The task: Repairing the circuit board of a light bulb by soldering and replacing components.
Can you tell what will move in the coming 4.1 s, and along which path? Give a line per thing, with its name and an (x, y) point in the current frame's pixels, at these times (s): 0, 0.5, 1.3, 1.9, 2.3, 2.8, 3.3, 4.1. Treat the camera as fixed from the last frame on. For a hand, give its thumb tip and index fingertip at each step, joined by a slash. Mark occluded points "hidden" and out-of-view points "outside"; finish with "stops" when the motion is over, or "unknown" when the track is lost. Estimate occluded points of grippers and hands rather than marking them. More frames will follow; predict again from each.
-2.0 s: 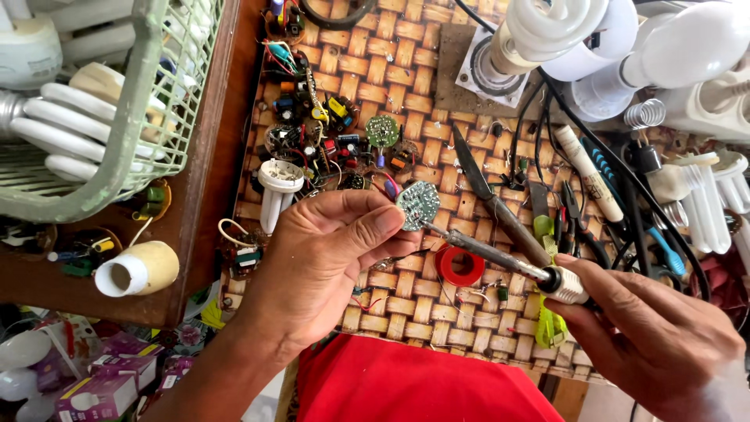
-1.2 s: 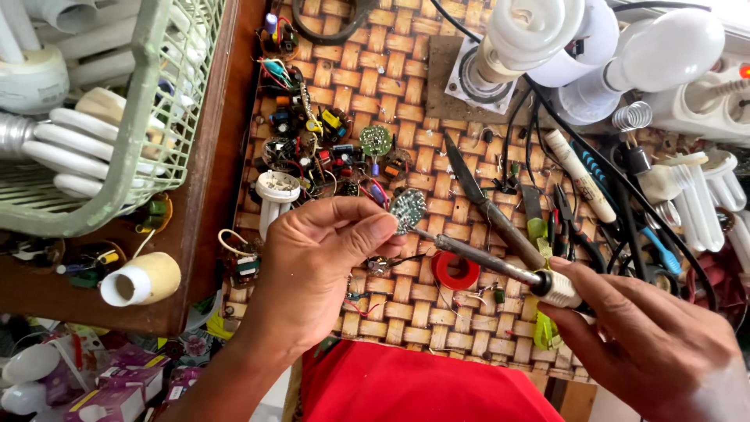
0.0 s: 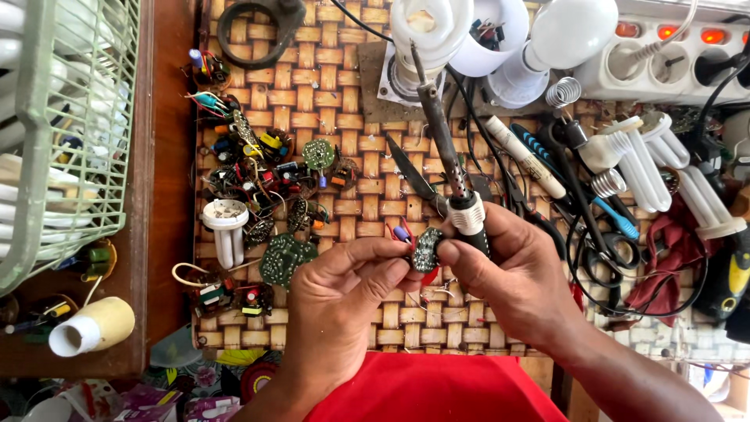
soldering iron: (466, 213) (456, 222) (445, 228) (459, 233) (456, 238) (508, 251) (508, 272) (503, 271)
small round circuit board with purple capacitor: (427, 250) (417, 260) (421, 262) (414, 266) (411, 265) (361, 257) (349, 259) (345, 260)
left hand: (400, 267)/(402, 249) (392, 268)/(395, 255) (415, 297)/(406, 260) (397, 274)/(407, 244) (393, 267)/(413, 242) (345, 259)/(367, 228) (337, 263)/(354, 233) (328, 258)/(353, 233)
right hand: (446, 248)/(445, 242) (435, 259)/(440, 256) (431, 263)/(427, 255) (439, 264)/(434, 252) (432, 272)/(432, 262) (504, 270)/(506, 220) (496, 284)/(502, 250) (492, 281)/(498, 251)

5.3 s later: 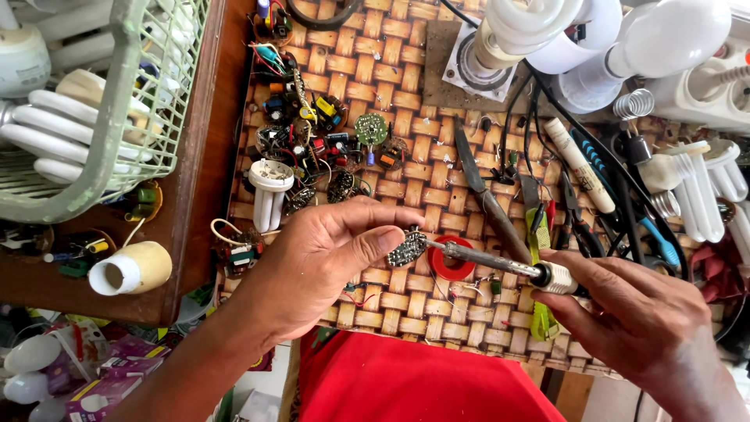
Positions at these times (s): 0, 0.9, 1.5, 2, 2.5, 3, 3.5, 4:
soldering iron: (554, 278) (557, 282) (557, 282) (556, 280) (555, 279) (574, 276) (443, 106) (390, 83)
small round circuit board with purple capacitor: (405, 246) (407, 256) (407, 258) (406, 253) (406, 251) (399, 241) (387, 218) (389, 214)
left hand: (400, 234)/(423, 220) (403, 243)/(423, 232) (403, 249)/(416, 234) (402, 245)/(408, 234) (402, 245)/(407, 232) (391, 239)/(393, 222) (369, 214)/(373, 202) (372, 207)/(378, 199)
right hand: (542, 293)/(549, 256) (544, 297)/(550, 259) (544, 297)/(550, 259) (544, 296)/(552, 258) (546, 295)/(553, 258) (558, 288)/(566, 251) (453, 144)/(450, 82) (418, 113)/(417, 74)

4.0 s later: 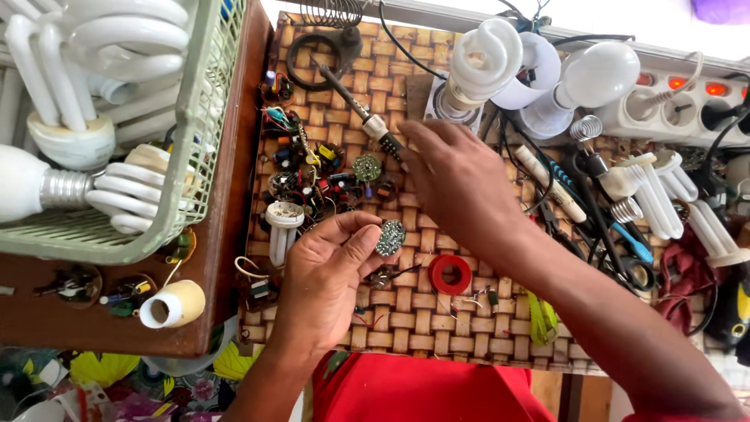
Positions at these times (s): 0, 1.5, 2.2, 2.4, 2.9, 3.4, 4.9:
small round circuit board with purple capacitor: (389, 238) (471, 277) (530, 199) (526, 188) (514, 203) stops
knife with brown handle: (471, 219) (471, 219) (471, 219) (471, 219) (471, 220) (515, 265) (500, 279)
tiny electronic component with wire legs: hidden hidden (457, 262) (456, 262) (452, 256) (453, 253) (469, 279)
left hand: (374, 233)/(378, 225) (450, 261)/(452, 255) (450, 269)/(454, 256) (449, 268)/(452, 257) (448, 262)/(451, 250) (449, 260)/(453, 244) (468, 290)/(469, 274)
right hand: (405, 152)/(400, 121) (499, 280)/(507, 244) (531, 207)/(546, 174) (525, 198)/(547, 167) (479, 245)/(505, 235) (547, 282)/(534, 267) (509, 278)/(505, 242)

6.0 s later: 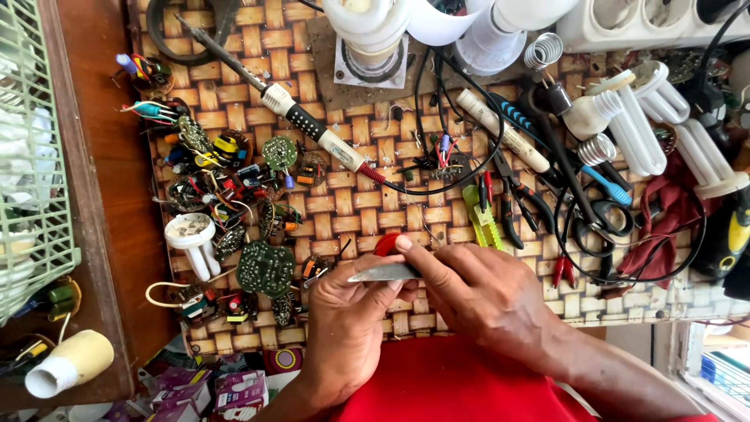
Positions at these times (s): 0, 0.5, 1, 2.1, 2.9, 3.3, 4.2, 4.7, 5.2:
knife with brown handle: (422, 272) (425, 271) (428, 272) (430, 246) (443, 261) (433, 281) (446, 287) (426, 292) (426, 297)
left hand: (399, 280)/(399, 264) (398, 276)/(402, 256) (399, 275)/(400, 257) (413, 297)/(417, 278) (403, 288)/(406, 275) (399, 289)/(402, 267) (402, 285)/(407, 261) (409, 299)/(406, 283) (409, 303)/(403, 286)
right hand: (426, 273)/(403, 240) (428, 276)/(407, 239) (427, 276)/(408, 239) (435, 255)/(416, 220) (445, 266)/(421, 231) (438, 281)/(415, 246) (450, 285)/(426, 254) (431, 290)/(409, 260) (428, 295)/(405, 263)

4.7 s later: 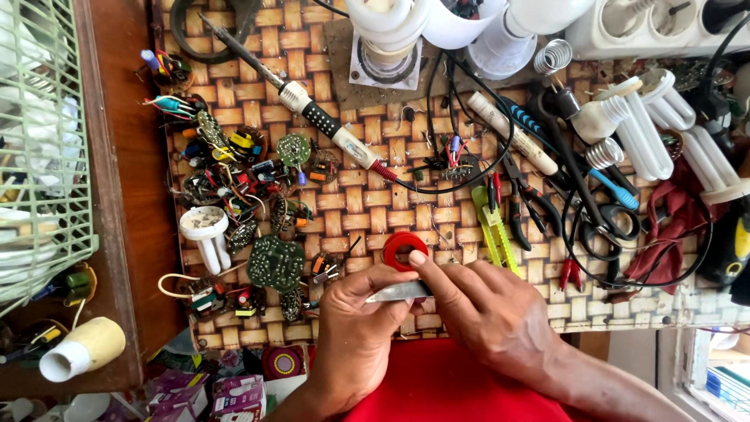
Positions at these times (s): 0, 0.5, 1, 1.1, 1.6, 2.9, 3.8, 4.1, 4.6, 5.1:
knife with brown handle: (434, 288) (434, 291) (433, 290) (429, 287) (430, 284) (433, 287) (436, 249) (450, 273) (450, 295) (473, 250)
tiny electronic component with wire legs: hidden hidden hidden hidden hidden hidden hidden (423, 292) (424, 298) (437, 325)
left hand: (417, 295)/(413, 279) (416, 299)/(411, 281) (413, 300)/(412, 281) (414, 296)/(410, 279) (409, 292)/(408, 270) (411, 293)/(415, 271) (420, 317)/(425, 299) (416, 303)/(422, 284) (419, 307)/(423, 294) (431, 333)/(433, 324)
right hand: (439, 287)/(418, 255) (436, 291)/(414, 258) (434, 293)/(415, 258) (432, 290)/(413, 255) (429, 288)/(413, 250) (435, 288)/(420, 255) (454, 266)/(435, 222) (446, 288)/(425, 252) (442, 307)/(420, 272) (470, 262)/(451, 230)

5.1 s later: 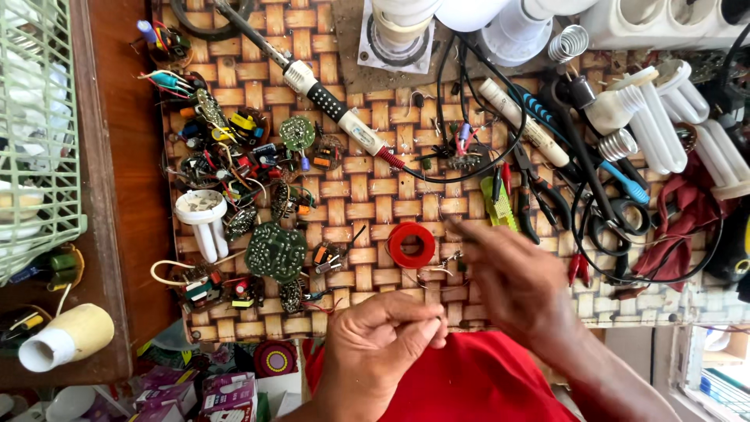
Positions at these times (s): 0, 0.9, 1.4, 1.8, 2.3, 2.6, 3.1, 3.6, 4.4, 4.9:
small round circuit board with purple capacitor: (469, 154) (469, 154) (469, 154) (469, 154) (469, 154) (469, 154) (469, 154) (472, 158) (477, 223) (463, 239)
knife with brown handle: (477, 243) (440, 275) (525, 203) (565, 184) stops
tiny electronic component with wire legs: (442, 318) (415, 278) (401, 258) (450, 247) (493, 220) (505, 215) (509, 214) (510, 211) (519, 230) (504, 250)
left hand: (435, 326)/(437, 317) (410, 287)/(411, 274) (394, 268)/(397, 257) (448, 258)/(442, 242) (485, 233)/(482, 224) (497, 227)/(493, 220) (501, 222)/(501, 216) (487, 173)/(482, 141) (475, 231)/(481, 230) (479, 271)/(454, 250)
right hand: (475, 253)/(457, 220) (445, 278)/(427, 249) (524, 218)/(538, 175) (503, 234)/(521, 205) (505, 236)/(497, 227) (509, 231)/(505, 223) (518, 227)/(510, 221) (521, 219)/(518, 214) (530, 241)/(527, 228) (513, 262)/(513, 250)

